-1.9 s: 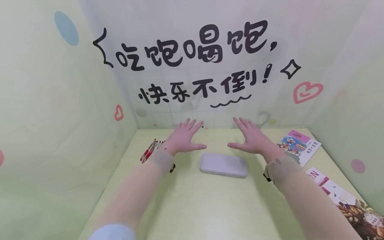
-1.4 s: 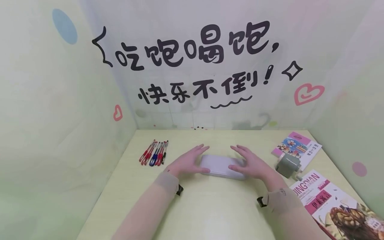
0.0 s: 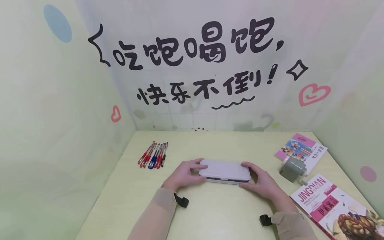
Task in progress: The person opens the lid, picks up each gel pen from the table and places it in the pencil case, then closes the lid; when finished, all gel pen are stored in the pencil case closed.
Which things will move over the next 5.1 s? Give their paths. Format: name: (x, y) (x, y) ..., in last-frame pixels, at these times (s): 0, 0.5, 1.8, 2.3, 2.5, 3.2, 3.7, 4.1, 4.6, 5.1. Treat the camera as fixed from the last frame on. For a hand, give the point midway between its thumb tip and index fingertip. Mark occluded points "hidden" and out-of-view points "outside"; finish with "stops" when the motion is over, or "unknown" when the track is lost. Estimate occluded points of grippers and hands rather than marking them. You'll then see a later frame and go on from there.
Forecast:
red gel pen: (146, 153) (146, 153) (146, 153) (146, 153) (146, 151) (144, 151) (147, 148) (170, 146) (208, 154) (218, 167)
left hand: (208, 175) (206, 167) (163, 148) (142, 157) (140, 158) (140, 161) (141, 159) (169, 150) (198, 159) (208, 169)

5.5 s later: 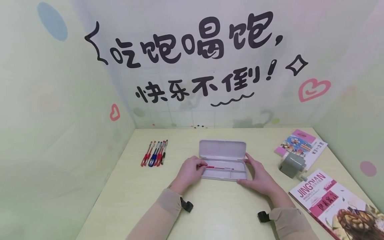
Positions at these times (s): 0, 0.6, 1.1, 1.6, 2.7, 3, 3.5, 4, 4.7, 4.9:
red gel pen: (146, 153) (146, 153) (146, 153) (146, 153) (148, 152) (148, 152) (148, 152) (152, 145) (199, 147) (208, 153)
left hand: (207, 168) (204, 163) (176, 149) (150, 151) (145, 159) (145, 158) (145, 159) (149, 150) (194, 151) (202, 156)

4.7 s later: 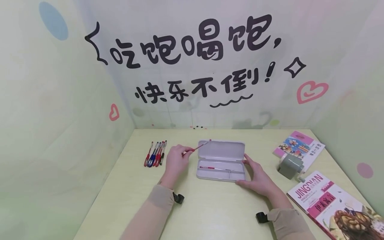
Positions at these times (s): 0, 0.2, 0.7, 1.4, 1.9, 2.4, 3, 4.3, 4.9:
red gel pen: (197, 148) (206, 154) (217, 165) stops
left hand: (193, 151) (201, 156) (211, 167) (211, 168) (208, 163) (189, 152) (156, 150) (147, 159) (147, 159)

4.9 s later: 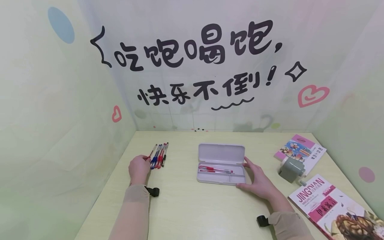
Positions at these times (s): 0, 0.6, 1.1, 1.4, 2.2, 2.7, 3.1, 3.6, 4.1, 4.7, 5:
red gel pen: (152, 153) (175, 144) (203, 151) (215, 161) (219, 171) stops
left hand: (149, 160) (173, 150) (199, 155) (211, 164) (214, 171) (214, 171) (206, 163) (181, 154) (160, 153) (151, 158) (152, 159)

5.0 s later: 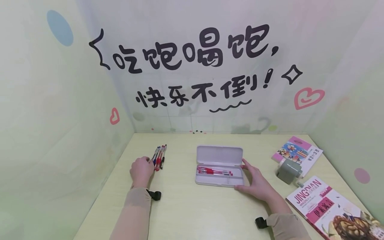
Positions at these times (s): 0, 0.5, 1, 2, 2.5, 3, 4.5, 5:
blue gel pen: (154, 156) (154, 156) (158, 151) (206, 157) (215, 168) (214, 172) stops
left hand: (150, 161) (150, 163) (156, 157) (201, 161) (210, 170) (211, 173) (167, 155) (156, 158)

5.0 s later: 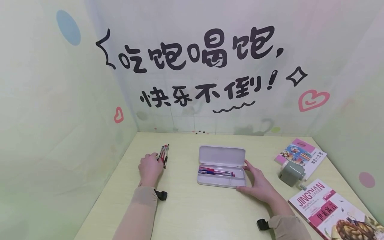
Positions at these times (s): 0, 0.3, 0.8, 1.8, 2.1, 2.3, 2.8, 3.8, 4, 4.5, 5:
blue gel pen: (160, 155) (160, 155) (160, 154) (171, 148) (185, 148) (192, 149) (212, 160) (220, 173) (219, 173) stops
left hand: (159, 158) (158, 161) (158, 164) (168, 154) (182, 154) (189, 155) (207, 163) (216, 173) (216, 173) (212, 169) (190, 157)

